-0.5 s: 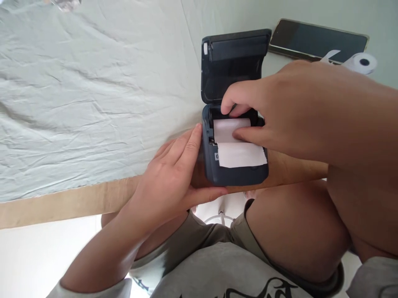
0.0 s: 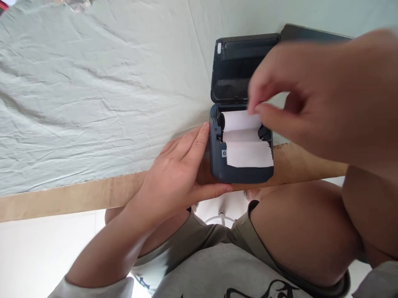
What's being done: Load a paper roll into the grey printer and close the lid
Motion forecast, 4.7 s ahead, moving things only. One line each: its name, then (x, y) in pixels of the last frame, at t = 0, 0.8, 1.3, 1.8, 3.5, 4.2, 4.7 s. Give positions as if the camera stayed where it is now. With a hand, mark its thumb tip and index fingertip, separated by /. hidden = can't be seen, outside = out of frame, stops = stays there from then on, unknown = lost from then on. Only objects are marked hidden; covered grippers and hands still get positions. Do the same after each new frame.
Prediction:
thin paper roll with wide black core: (240, 123) (241, 117) (247, 93) hidden (285, 96) stops
white paper roll with narrow core: (358, 70) (358, 70) hidden hidden (344, 78) (327, 85) (322, 81)
right hand: (253, 111)/(249, 110) (244, 121)/(236, 112) (245, 106)/(232, 83) unknown

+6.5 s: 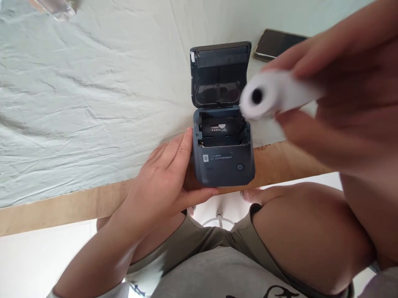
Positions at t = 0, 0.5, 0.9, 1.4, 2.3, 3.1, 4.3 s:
white paper roll with narrow core: (265, 98) (225, 117) (224, 130) (219, 138) (229, 154) stops
left hand: (213, 186)/(197, 124) (218, 187)/(197, 126) (219, 188)/(200, 125) (214, 184)/(219, 149) (212, 184)/(221, 157) (213, 183)/(211, 141) (222, 186)/(202, 127)

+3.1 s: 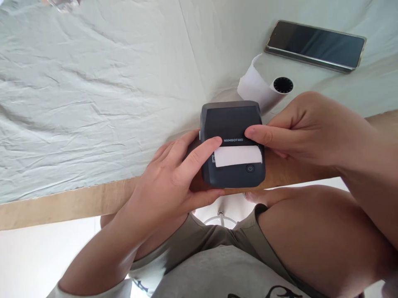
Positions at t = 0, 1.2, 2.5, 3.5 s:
left hand: (219, 184)/(219, 140) (228, 187)/(209, 126) (230, 186)/(206, 128) (224, 184)/(203, 129)
right hand: (231, 133)/(289, 152) (235, 132)/(252, 147) (234, 143)/(250, 145) (236, 145)/(259, 135)

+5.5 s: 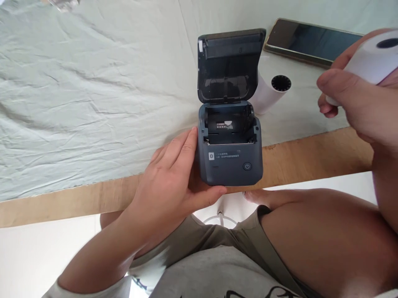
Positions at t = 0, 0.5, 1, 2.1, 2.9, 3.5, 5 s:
thin paper roll with wide black core: (272, 92) (272, 92) (272, 92) (271, 107) (272, 101) (265, 93) (232, 155)
left hand: (215, 177)/(198, 127) (216, 178)/(198, 129) (218, 179)/(197, 127) (218, 182)/(200, 128) (217, 180)/(201, 129) (224, 182)/(202, 125) (217, 182)/(225, 153)

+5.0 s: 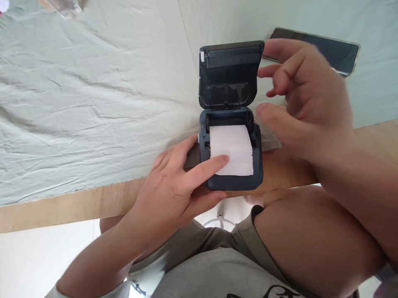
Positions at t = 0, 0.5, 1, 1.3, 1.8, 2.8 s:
left hand: (218, 186)/(226, 158) (217, 185)/(225, 159) (221, 188)/(218, 141) (220, 186)/(218, 143) (220, 184)/(216, 141) (232, 189)/(211, 132)
right hand: (256, 114)/(273, 100) (262, 99)/(276, 100) (231, 134)/(228, 113) (232, 137)/(228, 113) (231, 139)/(231, 114) (243, 130)/(230, 107)

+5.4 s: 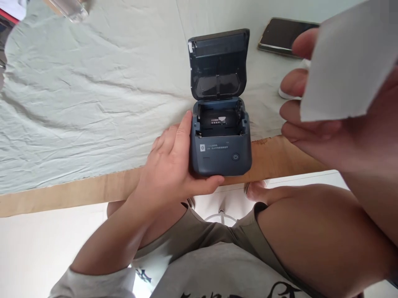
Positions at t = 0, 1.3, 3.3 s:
thin paper roll with wide black core: (348, 62) (313, 90) (259, 107)
left hand: (218, 177)/(193, 111) (213, 175)/(211, 135) (216, 172)/(212, 141)
right hand: (305, 69)/(269, 101) (279, 106)/(272, 125) (295, 88)/(329, 43)

